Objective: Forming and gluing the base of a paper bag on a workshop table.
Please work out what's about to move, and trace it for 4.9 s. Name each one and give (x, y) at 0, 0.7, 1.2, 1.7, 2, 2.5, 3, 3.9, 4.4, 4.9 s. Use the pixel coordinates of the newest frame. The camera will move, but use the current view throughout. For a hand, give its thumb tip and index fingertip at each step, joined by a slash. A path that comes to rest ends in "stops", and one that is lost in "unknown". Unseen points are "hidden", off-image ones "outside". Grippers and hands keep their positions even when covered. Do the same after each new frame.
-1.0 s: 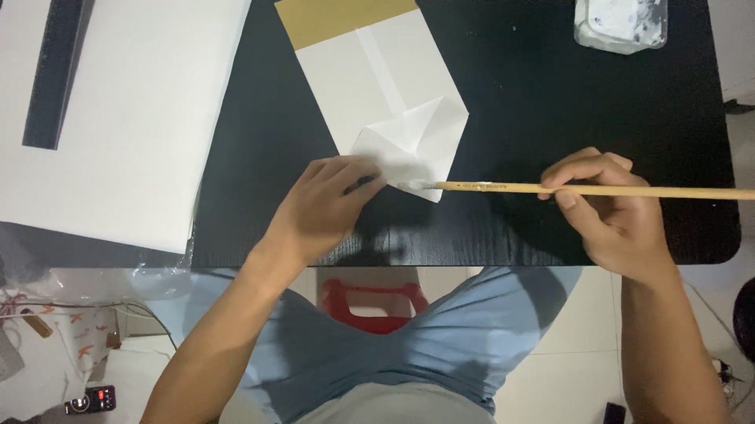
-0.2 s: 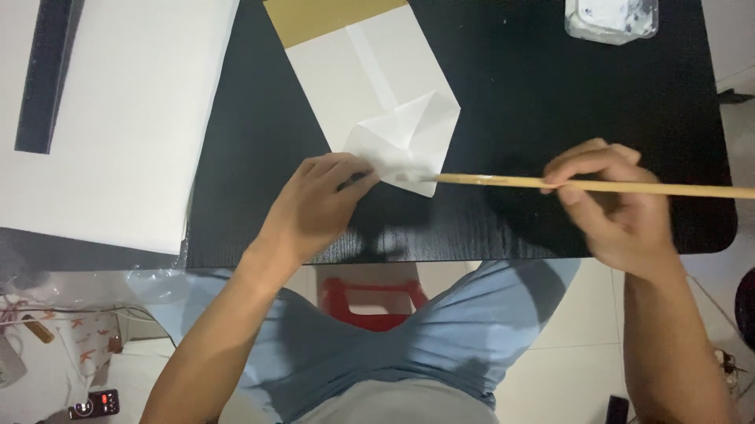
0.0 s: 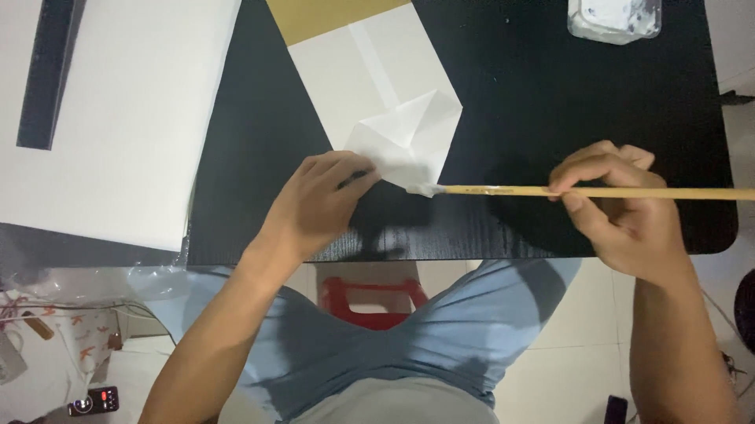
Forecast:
white paper bag: (377, 90) (375, 92) (387, 165) (386, 169) (381, 168) (380, 164) (380, 142) (383, 129) (378, 129) (382, 135)
tan cardboard template: (337, 14) (335, 19) (371, 58) (378, 69) (372, 67) (370, 63) (367, 42) (372, 30) (368, 31) (372, 37)
wooden glue brush: (596, 192) (615, 193) (666, 57) (633, 60) stops
left hand: (341, 200)/(375, 180) (345, 191)/(372, 179) (383, 271)/(362, 236) (381, 248)/(352, 236) (371, 238)/(359, 232) (357, 224)/(387, 212) (361, 215)/(378, 196) (369, 183)/(366, 151) (373, 175)/(377, 155) (380, 205)/(376, 186)
right hand: (558, 191)/(553, 194) (607, 189)/(596, 189) (658, 58)/(652, 40) (699, 126)/(714, 83) (613, 183)/(598, 163) (401, 259)/(392, 232) (404, 254)/(401, 218) (413, 214)/(413, 197) (400, 178)/(396, 151) (402, 213)/(402, 186)

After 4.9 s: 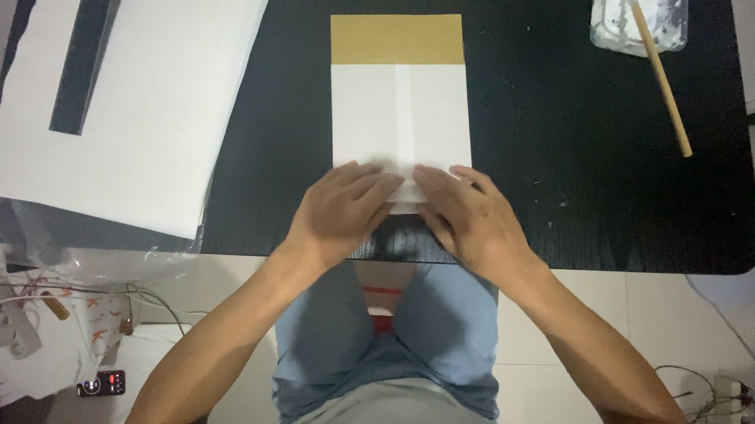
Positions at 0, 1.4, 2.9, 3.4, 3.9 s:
white paper bag: (401, 137) (417, 191) (376, 168) (375, 170) (580, 186)
tan cardboard template: (398, 40) (398, 98) (294, 58) (289, 51) (260, 68)
left hand: (395, 205)/(393, 187) (389, 268)/(401, 262) outside/(208, 32) outside outside
right hand: (416, 215)/(418, 188) (479, 240)/(474, 254) (442, 263)/(441, 274) (434, 274)/(434, 252) (621, 274)/(628, 231)

